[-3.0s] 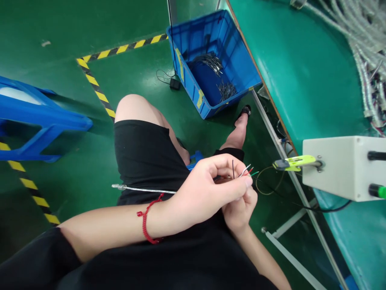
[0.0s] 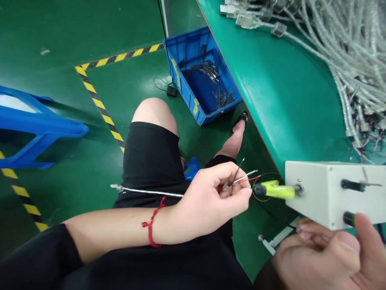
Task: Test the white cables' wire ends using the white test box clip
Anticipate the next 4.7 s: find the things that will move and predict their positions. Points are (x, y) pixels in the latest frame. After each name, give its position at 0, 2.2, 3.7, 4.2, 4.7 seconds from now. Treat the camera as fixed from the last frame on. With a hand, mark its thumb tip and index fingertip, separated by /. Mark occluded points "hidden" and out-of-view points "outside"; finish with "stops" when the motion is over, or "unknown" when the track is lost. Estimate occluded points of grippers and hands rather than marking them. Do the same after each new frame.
white cable with colored wire ends: (180, 195) hidden (222, 211) (217, 211) (180, 217)

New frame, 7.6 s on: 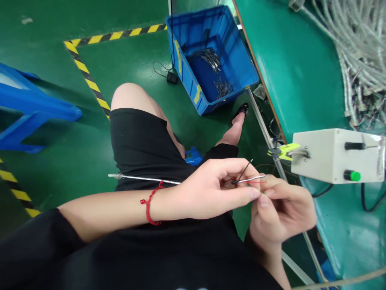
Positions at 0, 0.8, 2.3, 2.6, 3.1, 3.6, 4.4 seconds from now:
yellow-green clip with black jaws: (284, 151) (284, 151) (280, 174) (274, 177) (275, 176) (277, 178) (281, 155)
left hand: (274, 210)/(257, 193) (258, 194)/(254, 199) (258, 179)/(243, 185) (257, 180)/(239, 185) (265, 184)/(243, 185) (270, 183)/(246, 186) (270, 184)/(246, 187)
right hand: (254, 193)/(267, 196) (258, 196)/(262, 194) (305, 182)/(280, 165) (298, 186)/(277, 170) (298, 187)/(275, 172) (302, 200)/(263, 179) (313, 219)/(377, 243)

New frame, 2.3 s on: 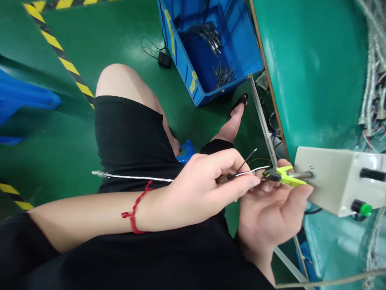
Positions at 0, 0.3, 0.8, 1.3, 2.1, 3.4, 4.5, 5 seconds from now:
yellow-green clip with black jaws: (283, 176) (278, 179) (278, 180) (281, 182) (283, 159) stops
left hand: (260, 181)/(243, 187) (259, 182)/(239, 188) (268, 187)/(244, 188) (274, 186)/(247, 189) (273, 188)/(246, 189) (272, 178)/(245, 182) (276, 198)/(249, 195) (272, 191)/(244, 189)
right hand: (309, 184)/(282, 164) (302, 188)/(279, 170) (301, 189)/(277, 171) (304, 202)/(263, 178) (310, 217)/(371, 243) (312, 229)/(340, 219) (267, 184)/(262, 191) unknown

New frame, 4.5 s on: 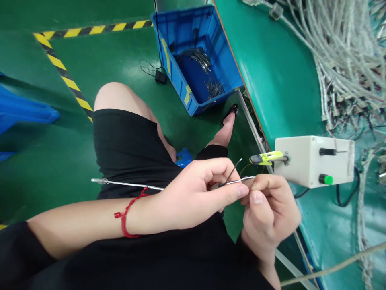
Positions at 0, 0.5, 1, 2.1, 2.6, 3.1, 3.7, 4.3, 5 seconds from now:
white cable with colored wire ends: (163, 189) (160, 186) (159, 185) (172, 174) (172, 173) (169, 178) (247, 157) (240, 161) (250, 160)
yellow-green clip with black jaws: (267, 159) (267, 159) (267, 159) (267, 159) (267, 159) (267, 159) (285, 172) (283, 174) (280, 171)
left hand: (257, 198)/(235, 197) (253, 192)/(230, 191) (251, 184)/(231, 187) (240, 195)/(241, 195) (235, 194)/(241, 195) (234, 169)/(229, 177) (270, 158)/(258, 157) (260, 179)/(261, 157) (268, 182)/(282, 166)

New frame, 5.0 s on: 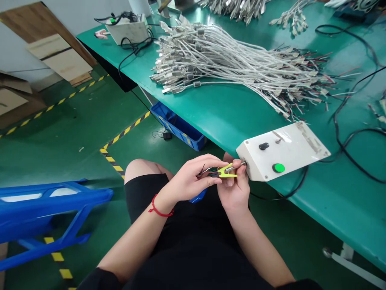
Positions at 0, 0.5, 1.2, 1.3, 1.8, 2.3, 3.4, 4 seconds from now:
white cable with colored wire ends: (204, 172) (202, 173) (204, 173) (204, 173) (203, 171) (204, 173) (205, 185) (207, 179)
left hand: (225, 183)/(231, 167) (224, 183)/(230, 165) (227, 183)/(231, 168) (227, 183)/(231, 167) (225, 183)/(231, 168) (225, 183)/(231, 166) (217, 180)/(211, 178) (214, 177)/(214, 173)

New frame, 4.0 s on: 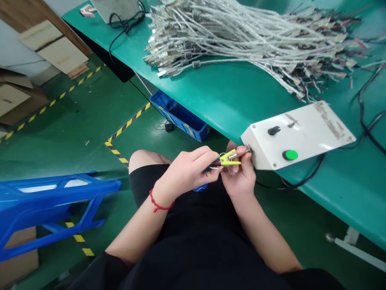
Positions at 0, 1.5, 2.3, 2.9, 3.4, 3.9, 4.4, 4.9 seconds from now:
white cable with colored wire ends: (209, 169) (204, 163) (196, 192) (208, 162) (214, 172) (171, 180) (216, 169) (219, 171)
left hand: (217, 167)/(217, 163) (216, 159)/(208, 178) (215, 155)/(211, 179) (231, 176)/(224, 159) (230, 169)/(231, 157) (234, 164)/(221, 165) (232, 166)/(225, 163) (233, 169)/(224, 165)

